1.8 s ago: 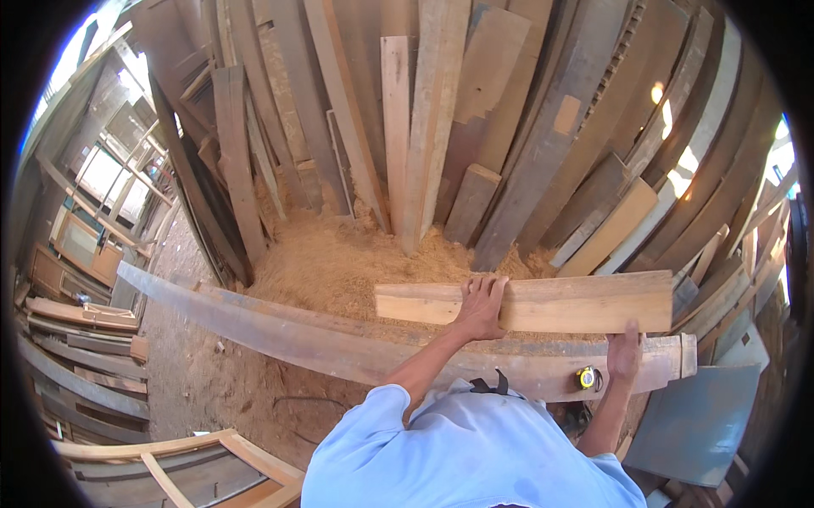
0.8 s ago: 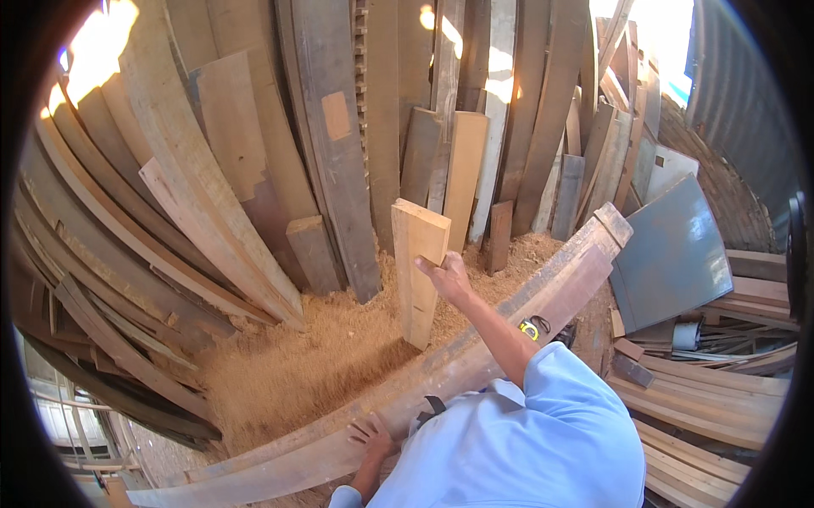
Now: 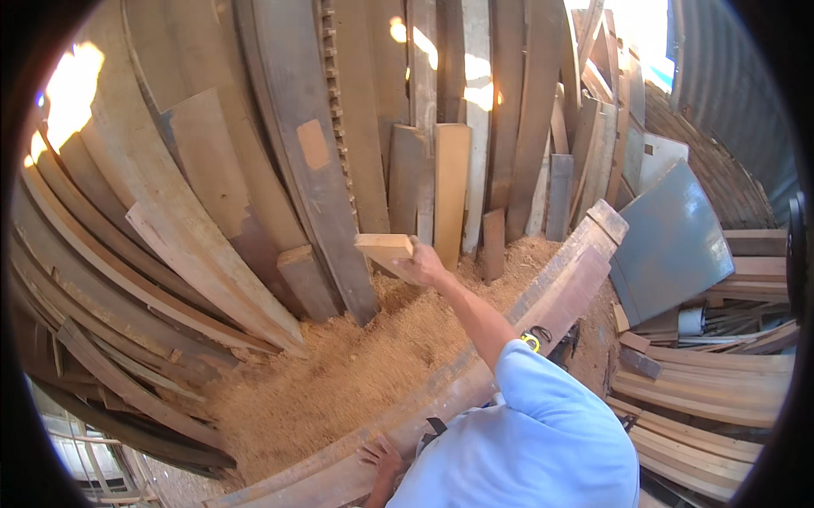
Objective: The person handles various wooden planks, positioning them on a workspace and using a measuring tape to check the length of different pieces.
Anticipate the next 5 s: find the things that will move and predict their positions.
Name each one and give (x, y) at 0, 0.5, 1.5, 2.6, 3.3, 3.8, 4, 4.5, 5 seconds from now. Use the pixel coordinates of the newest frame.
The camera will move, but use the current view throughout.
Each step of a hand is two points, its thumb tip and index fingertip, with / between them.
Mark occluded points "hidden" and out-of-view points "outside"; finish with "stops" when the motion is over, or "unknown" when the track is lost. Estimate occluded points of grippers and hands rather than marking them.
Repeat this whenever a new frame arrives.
short pale wooden board: (393, 258) (397, 245) (406, 208) stops
long grey-brown wooden plank: (356, 475) (356, 475) (356, 475) (356, 475) (376, 457) (377, 460) (383, 455) (379, 456) (422, 421)
yellow and black tape measure: (533, 340) (533, 340) (515, 335) (454, 370) (455, 363) (459, 369) (465, 369) (465, 362) (462, 401)
left hand: (410, 457)/(375, 438) (412, 455)/(377, 435) (399, 444)/(366, 425) (356, 454)/(334, 464) (379, 469)/(364, 465) (383, 476)/(369, 472) (384, 475)/(369, 469) (378, 475)/(382, 473) (444, 403)/(449, 405)
right hand: (395, 263)/(406, 244) (400, 236)/(410, 220) (507, 344)/(523, 318) (458, 372)/(453, 353) (462, 369)/(456, 355) (463, 376)/(463, 357) (469, 373)/(465, 357) (468, 372)/(466, 355) (454, 399)/(452, 388)

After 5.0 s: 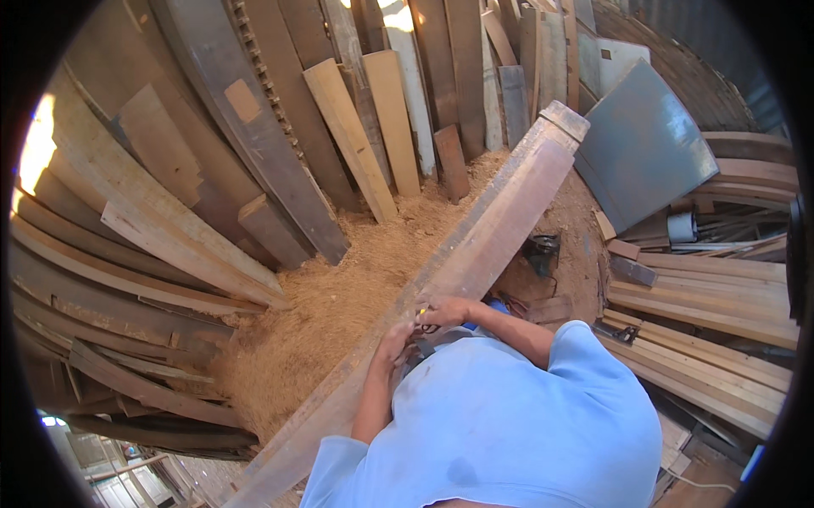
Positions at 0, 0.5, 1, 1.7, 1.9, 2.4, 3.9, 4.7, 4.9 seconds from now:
long grey-brown wooden plank: (354, 401) (354, 401) (354, 401) (354, 401) (354, 401) (354, 401) (340, 427) (330, 428) (340, 432)
yellow and black tape measure: (425, 315) (493, 311) (526, 280) (528, 282) (530, 282) (524, 280) (442, 268) (456, 242) (435, 257)
left hand: (414, 323)/(421, 326) (421, 292)/(422, 295) (406, 324)/(395, 321) (406, 324)/(396, 321) (408, 324)/(397, 321) (411, 324)/(399, 320) (363, 415)/(372, 415) (374, 391)/(379, 390) (395, 399)/(398, 399)
right hand: (418, 315)/(419, 306) (480, 320)/(477, 307) (515, 281)/(521, 271) (518, 285)/(524, 275) (518, 285)/(525, 274) (516, 283)/(521, 275) (446, 278)/(439, 269) (459, 252)/(456, 242) (437, 266)/(432, 257)

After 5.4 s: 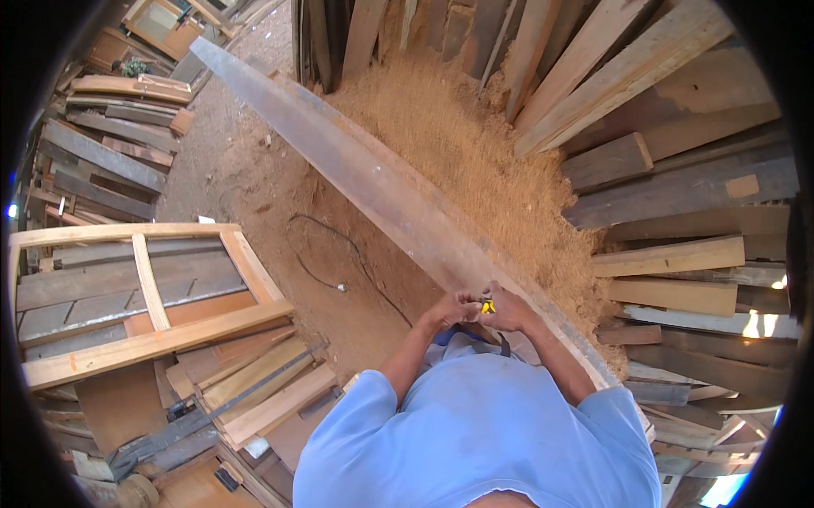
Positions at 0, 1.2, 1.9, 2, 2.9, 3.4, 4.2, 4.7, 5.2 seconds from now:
yellow and black tape measure: (486, 305) (478, 222) (476, 220) (476, 219) (476, 220) (477, 219) (477, 220) stops
left hand: (478, 306)/(482, 303) (426, 269)/(423, 273) stops
right hand: (481, 318)/(490, 292) (487, 234)/(469, 224) stops

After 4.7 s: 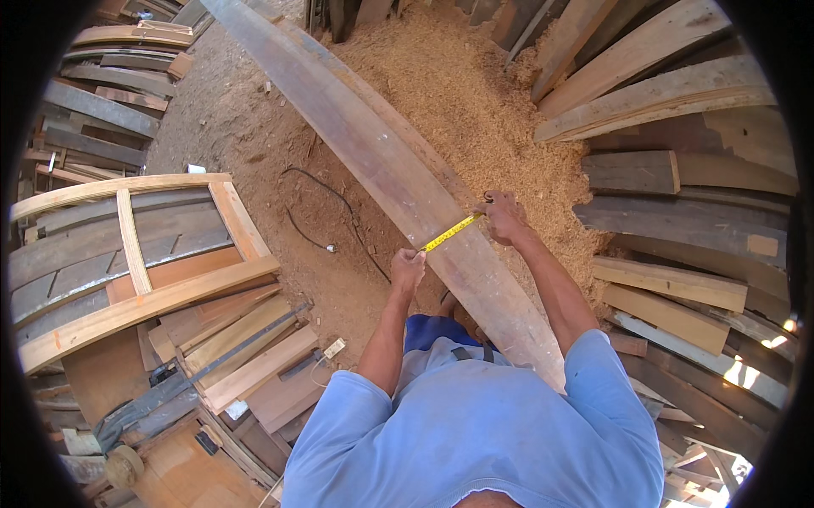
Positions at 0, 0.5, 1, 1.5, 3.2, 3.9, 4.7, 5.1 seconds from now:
long grey-brown wooden plank: (406, 184) (406, 184) (367, 155) (386, 166) (495, 291) (508, 305) (563, 366) (564, 374)
yellow and black tape measure: (488, 206) (483, 210) (522, 279) (535, 301) (561, 337) (555, 368) (546, 400) (565, 380)
left hand: (423, 250)/(418, 256) (423, 252)/(418, 257) (416, 215)/(416, 214) (423, 216)/(415, 220) (407, 214)/(408, 192) (432, 233)/(428, 179) (443, 252)/(484, 245) (489, 239)/(503, 237)
right hand: (493, 225)/(477, 211) (493, 225)/(477, 211) (520, 286)/(514, 268) (531, 310)/(532, 295) (543, 340)/(555, 331) (534, 382)/(529, 380) (559, 392)/(555, 389) (588, 374)/(576, 373)

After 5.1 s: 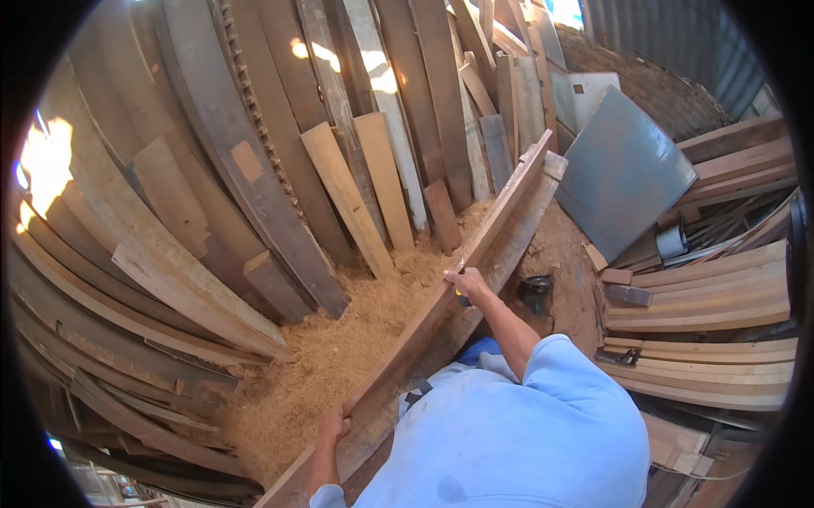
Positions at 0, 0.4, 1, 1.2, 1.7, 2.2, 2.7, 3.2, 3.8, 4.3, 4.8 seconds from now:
long grey-brown wooden plank: (402, 362) (384, 379) (311, 478) (311, 482) (298, 495) (301, 506) (301, 503) (305, 500) outside outside outside
yellow and black tape measure: (462, 293) (460, 288) (424, 294) (404, 300) (409, 311) hidden hidden hidden outside outside outside
left hand: (348, 421)/(347, 407) (351, 423)/(349, 411) (361, 399)/(355, 393) (358, 399)/(349, 395) (322, 443)/(319, 466) (334, 481)/(339, 480) (345, 464)/(353, 457) (365, 455)/(376, 452) outside outside outside
right hand: (445, 275)/(453, 283) (438, 272)/(443, 277) (401, 290)/(404, 296) (387, 309)/(386, 307) (406, 321)/(411, 317) (405, 360)/(407, 349) (393, 371)/(390, 360) (382, 370)/(377, 357) outside (288, 500)/(285, 481) outside

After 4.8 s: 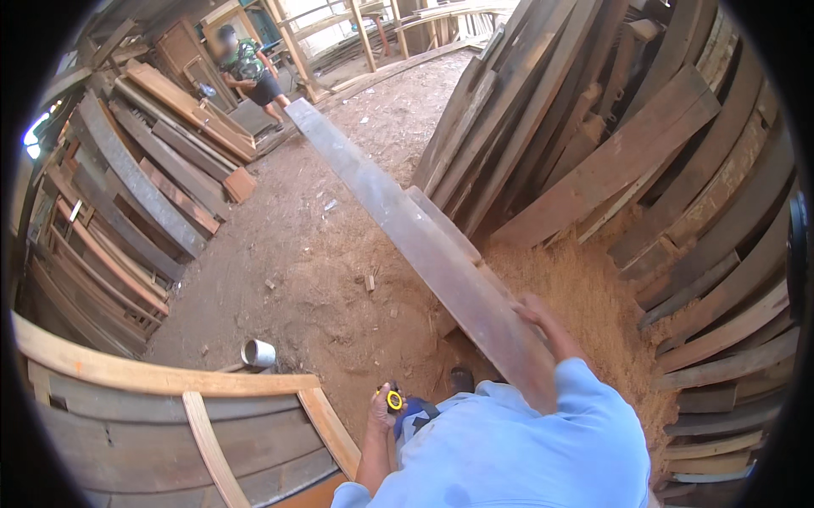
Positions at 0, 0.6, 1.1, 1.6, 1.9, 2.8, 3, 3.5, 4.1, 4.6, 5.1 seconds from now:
long grey-brown wooden plank: (455, 282) (427, 248) (430, 242) (378, 175) (378, 175) (346, 144) (351, 152) (342, 138) (348, 146) (335, 134) (333, 129)
yellow and black tape measure: (394, 400) (333, 318) (343, 242) (349, 170) (378, 165) hidden hidden (385, 141) (370, 137) (360, 135) hidden
left hand: (386, 384)/(395, 388) (327, 300)/(335, 309) (340, 228)/(349, 236) (346, 165)/(359, 168) (330, 155)/(335, 162) (323, 130)/(326, 134) (328, 133)/(332, 137) (323, 129)/(319, 134) (304, 120)/(300, 111) (325, 108)/(326, 108) (322, 107)/(323, 106)
right hand: (512, 305)/(519, 309) (481, 255)/(488, 271) (510, 262)/(516, 273) (337, 166)/(347, 157) (373, 166)/(381, 158) (380, 160)/(387, 168) (390, 167)/(397, 175) (374, 141)/(392, 139) (346, 132)/(359, 131) (349, 140)/(359, 139) (345, 132)/(351, 133)

